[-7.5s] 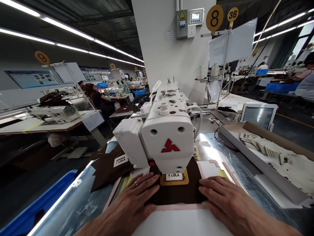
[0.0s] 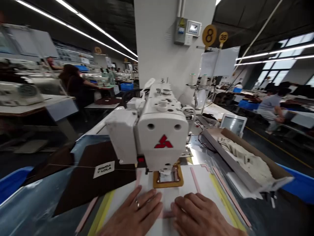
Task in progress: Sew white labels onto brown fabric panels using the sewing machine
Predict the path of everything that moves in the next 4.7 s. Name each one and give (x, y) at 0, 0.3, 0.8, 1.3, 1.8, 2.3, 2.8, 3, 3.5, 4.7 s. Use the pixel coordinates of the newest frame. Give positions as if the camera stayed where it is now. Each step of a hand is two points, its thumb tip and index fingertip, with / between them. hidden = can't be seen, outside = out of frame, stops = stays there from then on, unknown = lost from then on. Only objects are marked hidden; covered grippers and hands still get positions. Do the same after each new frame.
left hand: outside/(165, 209) outside/(161, 191) (160, 235)/(164, 182) (159, 234)/(162, 181) (160, 235)/(161, 178) (159, 232)/(165, 180) (158, 229)/(165, 183) outside/(158, 188) (142, 221)/(148, 188) (142, 219)/(145, 187)
right hand: (174, 219)/(170, 205) (170, 220)/(164, 204) (170, 221)/(164, 198) (174, 219)/(166, 196) (170, 208)/(162, 191) (169, 212)/(161, 188) (177, 230)/(173, 190) (186, 210)/(183, 194) (193, 197)/(187, 196) (194, 191)/(190, 194)

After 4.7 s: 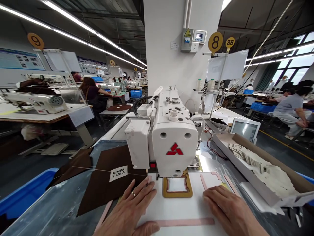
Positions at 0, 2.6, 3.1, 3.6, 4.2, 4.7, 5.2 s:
plain brown fabric panel: hidden hidden hidden outside outside outside (180, 219)

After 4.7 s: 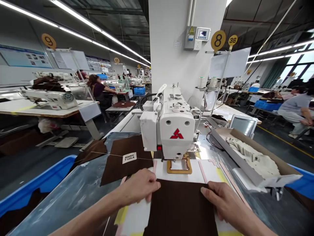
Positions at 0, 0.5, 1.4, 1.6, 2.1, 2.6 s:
plain brown fabric panel: (182, 211) (180, 189) (181, 185) (182, 183) (180, 185) (179, 176)
left hand: (160, 186)/(148, 193) (163, 170)/(155, 173) unknown
right hand: (200, 189)/(215, 201) (198, 169)/(204, 176) (196, 160)/(201, 166) (199, 167)/(198, 168) (193, 177)/(187, 168) (199, 179)/(193, 170)

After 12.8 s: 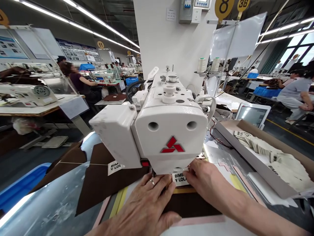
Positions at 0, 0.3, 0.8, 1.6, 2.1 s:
white BIMBA Y LOLA label: (181, 177) (179, 178) (177, 178) (175, 180) (174, 182)
left hand: (175, 216)/(176, 184) (167, 214)/(173, 187) (170, 208)/(179, 188) (174, 214)/(179, 190) (167, 222)/(175, 188)
right hand: (189, 171)/(187, 173) (183, 191)/(180, 192) (181, 195)/(179, 191) (176, 195)/(172, 186) (179, 195)/(173, 186)

